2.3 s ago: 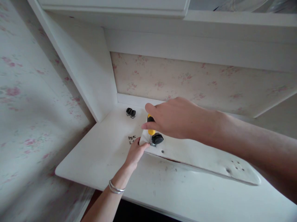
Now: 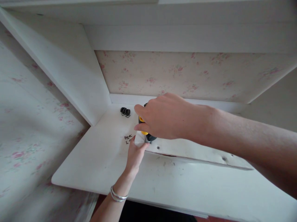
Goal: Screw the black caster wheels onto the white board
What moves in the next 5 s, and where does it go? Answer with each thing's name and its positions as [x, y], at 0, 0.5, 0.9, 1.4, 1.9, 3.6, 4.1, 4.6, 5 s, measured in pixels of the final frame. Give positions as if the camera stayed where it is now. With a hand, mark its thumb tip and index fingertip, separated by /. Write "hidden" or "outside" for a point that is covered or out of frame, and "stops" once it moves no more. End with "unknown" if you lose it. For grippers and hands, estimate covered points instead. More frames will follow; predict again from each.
right hand: [138, 126]/[144, 117] [141, 127]/[143, 116] [142, 125]/[143, 115] [139, 124]/[142, 114] [141, 124]/[148, 116] [147, 126]/[148, 120] [142, 128]/[150, 119] [145, 130]/[146, 118] [146, 131]/[148, 120]

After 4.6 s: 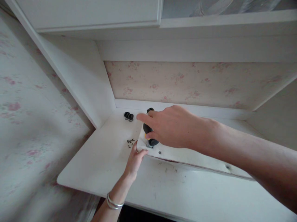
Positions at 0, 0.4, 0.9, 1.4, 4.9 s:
yellow and black screwdriver: [147, 129] [147, 131] [147, 131] [159, 127] [208, 172]
right hand: [147, 133]/[147, 122] [147, 135]/[149, 124] [145, 131]/[152, 128] [157, 126]/[168, 126] [222, 171]/[213, 167]

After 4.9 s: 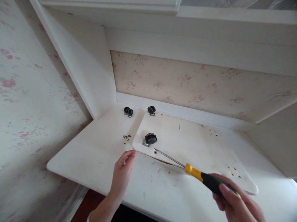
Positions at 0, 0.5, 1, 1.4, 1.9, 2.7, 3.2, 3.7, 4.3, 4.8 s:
yellow and black screwdriver: [204, 178] [189, 154] [176, 141] [159, 129] [157, 126] [157, 126] [158, 127] stops
small dark screw: [155, 149] [147, 145] [144, 146] hidden hidden hidden hidden hidden hidden hidden
left hand: [136, 153]/[136, 154] [127, 157]/[128, 158] [128, 158]/[128, 158] [132, 154]/[132, 147] [134, 154]/[132, 145] stops
right hand: [220, 180]/[210, 174] [198, 152]/[193, 153] [180, 136]/[181, 140] [155, 129]/[167, 126] [153, 127]/[157, 119] [154, 123]/[160, 117] [156, 125]/[157, 119] [156, 126]/[163, 120] [156, 126]/[168, 122] [157, 131]/[159, 120]

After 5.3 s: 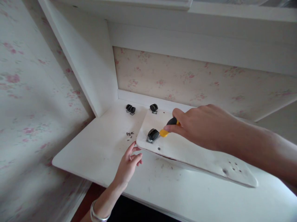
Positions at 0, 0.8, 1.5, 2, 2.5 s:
right hand: [167, 127]/[175, 121] [165, 130]/[167, 120] [165, 124]/[180, 122] [168, 131]/[181, 125] [169, 130]/[170, 123]

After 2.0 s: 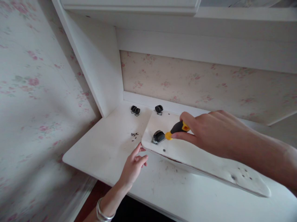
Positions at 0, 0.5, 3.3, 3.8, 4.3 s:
yellow and black screwdriver: [176, 129] [174, 130] hidden [180, 131] [194, 141]
left hand: [148, 155]/[144, 142] [147, 156]/[144, 143] [145, 156]/[145, 143] [143, 152]/[143, 143] [132, 142]/[133, 141]
right hand: [174, 132]/[187, 127] [174, 131]/[176, 124] unknown

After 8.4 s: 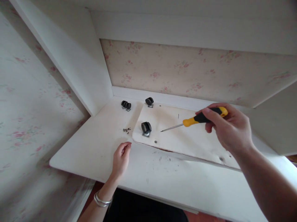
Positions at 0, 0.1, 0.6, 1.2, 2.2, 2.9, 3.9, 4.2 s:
yellow and black screwdriver: [197, 119] [190, 116] [172, 113] [160, 108] [159, 109] [159, 108] [160, 109] [158, 110]
small dark screw: [161, 131] [158, 130] [151, 131] [151, 131] [151, 133] [150, 133] [149, 133] [148, 133]
right hand: [203, 110]/[205, 111] [195, 105]/[197, 107] [172, 102]/[176, 104] [162, 101]/[158, 94] [155, 105]/[159, 100] [155, 106]/[157, 99] [159, 109]/[156, 98] [157, 109]/[161, 103]

